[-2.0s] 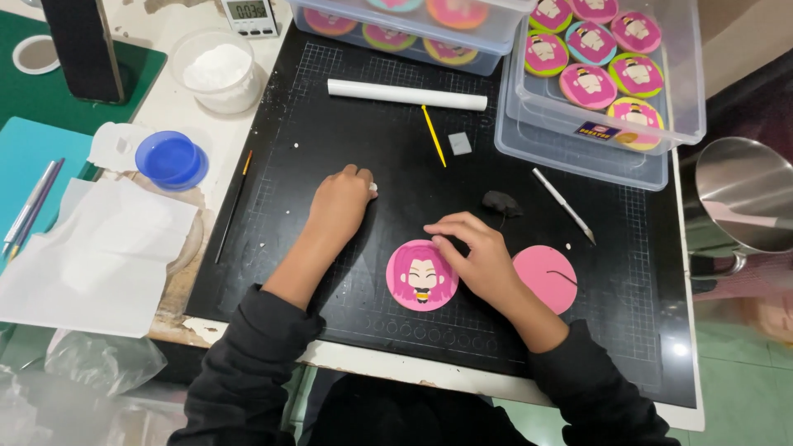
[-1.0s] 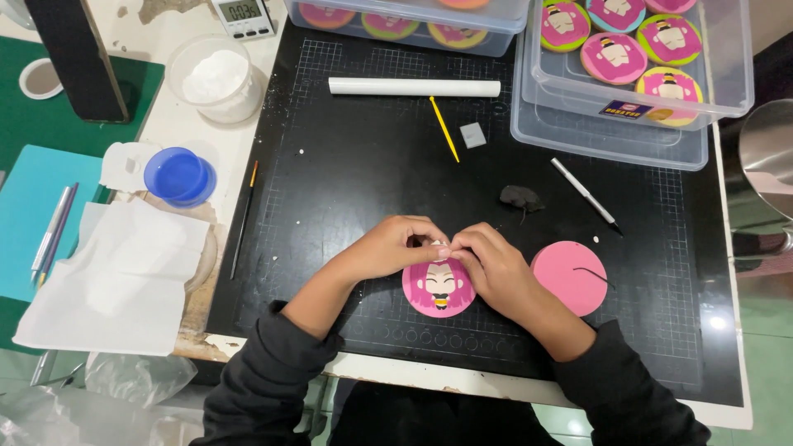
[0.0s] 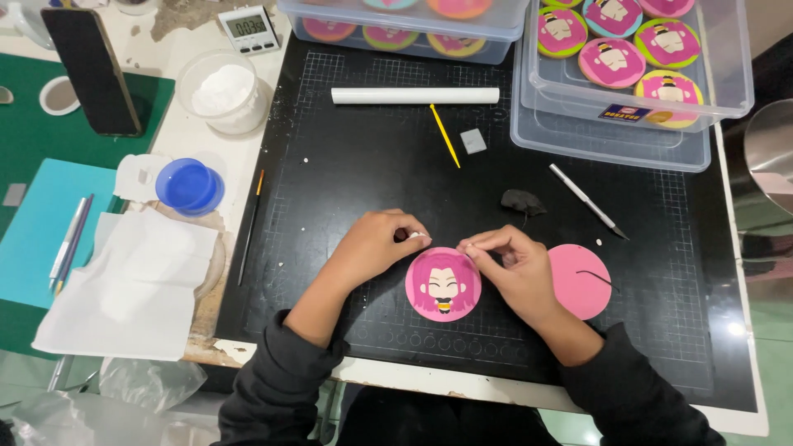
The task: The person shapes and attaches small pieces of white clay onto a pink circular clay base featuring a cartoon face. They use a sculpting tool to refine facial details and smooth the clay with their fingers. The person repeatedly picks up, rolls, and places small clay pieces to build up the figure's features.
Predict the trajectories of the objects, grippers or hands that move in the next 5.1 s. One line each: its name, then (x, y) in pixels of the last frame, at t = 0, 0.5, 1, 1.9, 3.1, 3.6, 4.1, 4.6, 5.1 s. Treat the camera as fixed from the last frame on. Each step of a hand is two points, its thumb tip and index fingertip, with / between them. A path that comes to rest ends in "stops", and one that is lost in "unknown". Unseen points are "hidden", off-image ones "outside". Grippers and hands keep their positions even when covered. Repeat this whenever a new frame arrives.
white clay lump: (416, 235) (400, 233) (397, 229) (397, 229) (397, 229) (397, 229) (397, 229) (392, 230) (388, 232)
tiny white clay piece: (465, 249) hidden hidden (425, 300) (440, 307) (422, 314) hidden hidden hidden
left hand: (424, 243)/(426, 239) (427, 234)/(419, 218) (405, 238)/(442, 230) (371, 236)/(414, 221) (441, 304)/(452, 296) (426, 307)/(429, 304) (361, 281)/(374, 292) (318, 280)/(323, 285) (340, 276)/(351, 269)
right hand: (466, 251)/(471, 247) (469, 253)/(462, 250) (443, 308)/(443, 297) (451, 349)/(431, 300) (448, 306)/(445, 300) (429, 311)/(424, 313) (407, 256)/(406, 252) (396, 239)/(401, 237) (399, 247)/(397, 240)

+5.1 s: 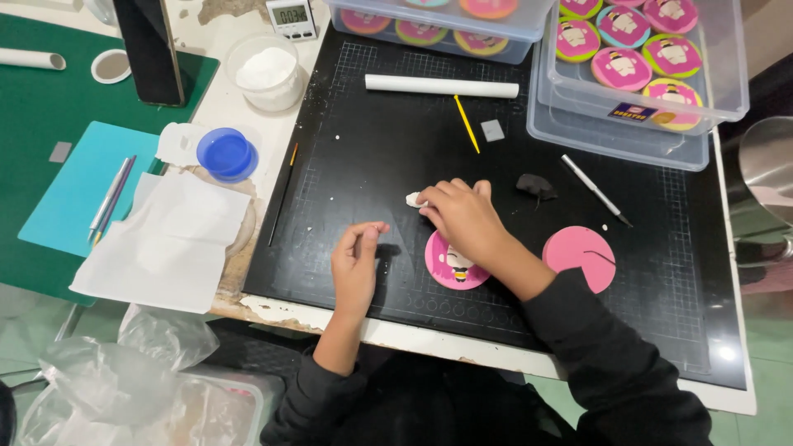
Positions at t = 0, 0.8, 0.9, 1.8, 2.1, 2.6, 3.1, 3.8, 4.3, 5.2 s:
tiny white clay piece: hidden hidden hidden hidden (441, 309) (443, 310) (450, 291) hidden hidden hidden
left hand: (372, 229)/(381, 225) (396, 252)/(429, 222) (401, 253)/(437, 222) (410, 253)/(428, 219) (413, 254)/(435, 221) (427, 263)/(443, 232) (439, 282)/(453, 270) (435, 288)/(441, 287) (347, 263)/(368, 283) (424, 277)/(437, 283)
right hand: (424, 211)/(423, 205) (461, 344)/(440, 317) (464, 339)/(438, 307) (476, 355)/(441, 321) (470, 339)/(442, 304) (449, 308)/(447, 302) (456, 290)/(457, 286) (438, 291)/(441, 287) (425, 204)/(422, 200) (426, 291)/(420, 278)

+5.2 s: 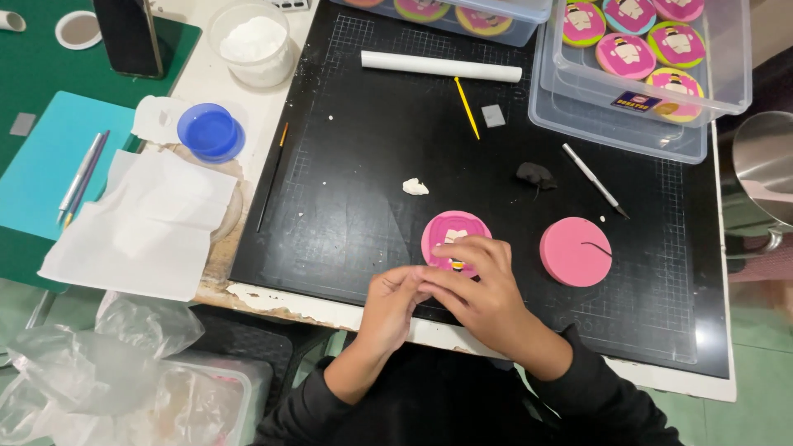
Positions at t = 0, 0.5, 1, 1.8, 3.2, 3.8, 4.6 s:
pink clay disc with cartoon face: (456, 244) (456, 244) (456, 244) (456, 244) (456, 244) (456, 244) (469, 255)
tiny white clay piece: hidden hidden hidden (434, 317) (429, 303) (461, 248) hidden
left hand: (421, 267)/(435, 274) (413, 242)/(458, 224) (405, 242)/(448, 219) (397, 243)/(437, 217) (399, 253)/(439, 233) (456, 287)/(449, 220) (475, 298)/(450, 227)
right hand: (425, 284)/(421, 270) (445, 308)/(441, 304) (470, 359)/(443, 312) (464, 369)/(437, 321) (432, 306)/(435, 301) (464, 250)/(463, 245) (484, 271)/(471, 258)

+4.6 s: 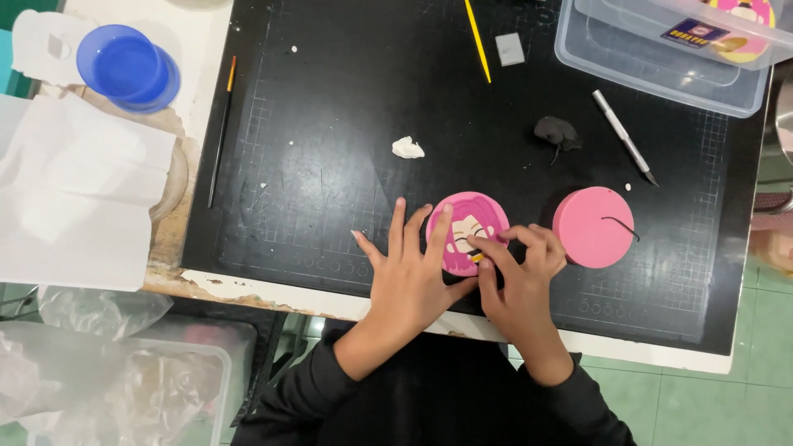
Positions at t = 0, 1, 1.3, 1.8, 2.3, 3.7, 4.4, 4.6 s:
left hand: (473, 285)/(448, 206) (471, 282)/(443, 206) (471, 281)/(443, 204) (470, 280)/(443, 204) (470, 279)/(443, 204) (465, 280)/(437, 210) (430, 283)/(430, 287) (428, 281)/(432, 281)
right hand: (485, 257)/(471, 242) (485, 267)/(465, 245) (485, 269)/(466, 247) (481, 272)/(465, 249) (485, 272)/(469, 248) (488, 271)/(470, 243) (468, 276)/(455, 249) (473, 272)/(456, 247)

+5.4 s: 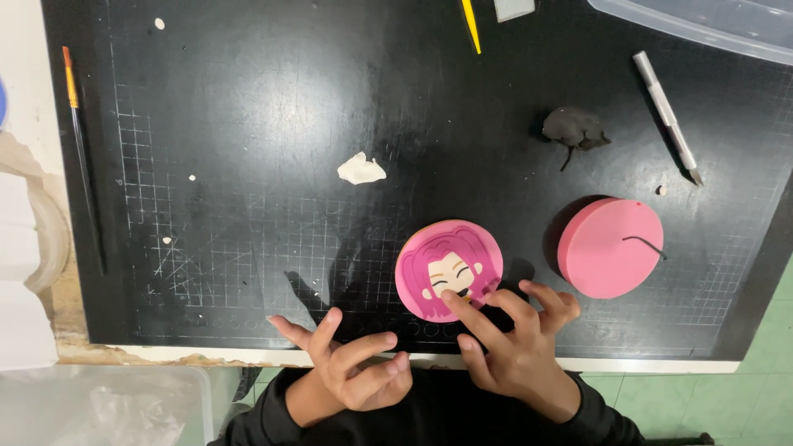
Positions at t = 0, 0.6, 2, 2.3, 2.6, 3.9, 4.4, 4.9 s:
white clay lump: (361, 170) (361, 170) (361, 170) (361, 170) (361, 170) (435, 237) (423, 277) (404, 257)
pink clay disc with cartoon face: (449, 270) (449, 270) (452, 283) (451, 287) (453, 291) (455, 318) stops
left hand: (395, 354)/(399, 362) (398, 354)/(399, 363) (423, 338)/(425, 319) (419, 335)/(418, 316) (418, 340)/(418, 320) (454, 272)/(459, 236) (456, 313)/(464, 286) (435, 275)/(440, 260)
right hand: (469, 340)/(449, 298) (467, 338)/(446, 296) (479, 331)/(463, 300) (464, 335)/(449, 306) (461, 336)/(447, 305) (478, 258)/(468, 248) (463, 293)/(451, 287) (486, 282)/(485, 278)

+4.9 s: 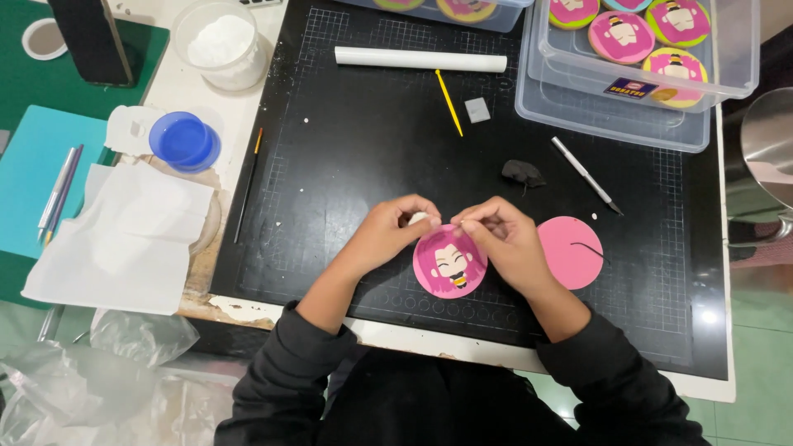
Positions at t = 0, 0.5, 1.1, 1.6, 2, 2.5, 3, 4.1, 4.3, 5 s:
white clay lump: (419, 219) (405, 212) stops
tiny white clay piece: (456, 227) (470, 259) hidden hidden hidden hidden (432, 298) (438, 278) (436, 278) hidden
left hand: (436, 224)/(439, 218) (425, 219)/(411, 177) (401, 248)/(445, 227) (400, 247)/(443, 224) (390, 244)/(426, 221) (396, 244)/(434, 223) (398, 243)/(438, 229) (441, 282)/(444, 274) (438, 279)/(442, 274) (320, 248)/(336, 273)
right hand: (465, 222)/(464, 221) (466, 255)/(470, 256) (451, 346)/(437, 303) (457, 348)/(436, 306) (460, 355)/(431, 318) (460, 349)/(436, 310) (445, 302)/(447, 293) (442, 278)/(443, 280) (442, 275)/(443, 279) (410, 222)/(409, 219)

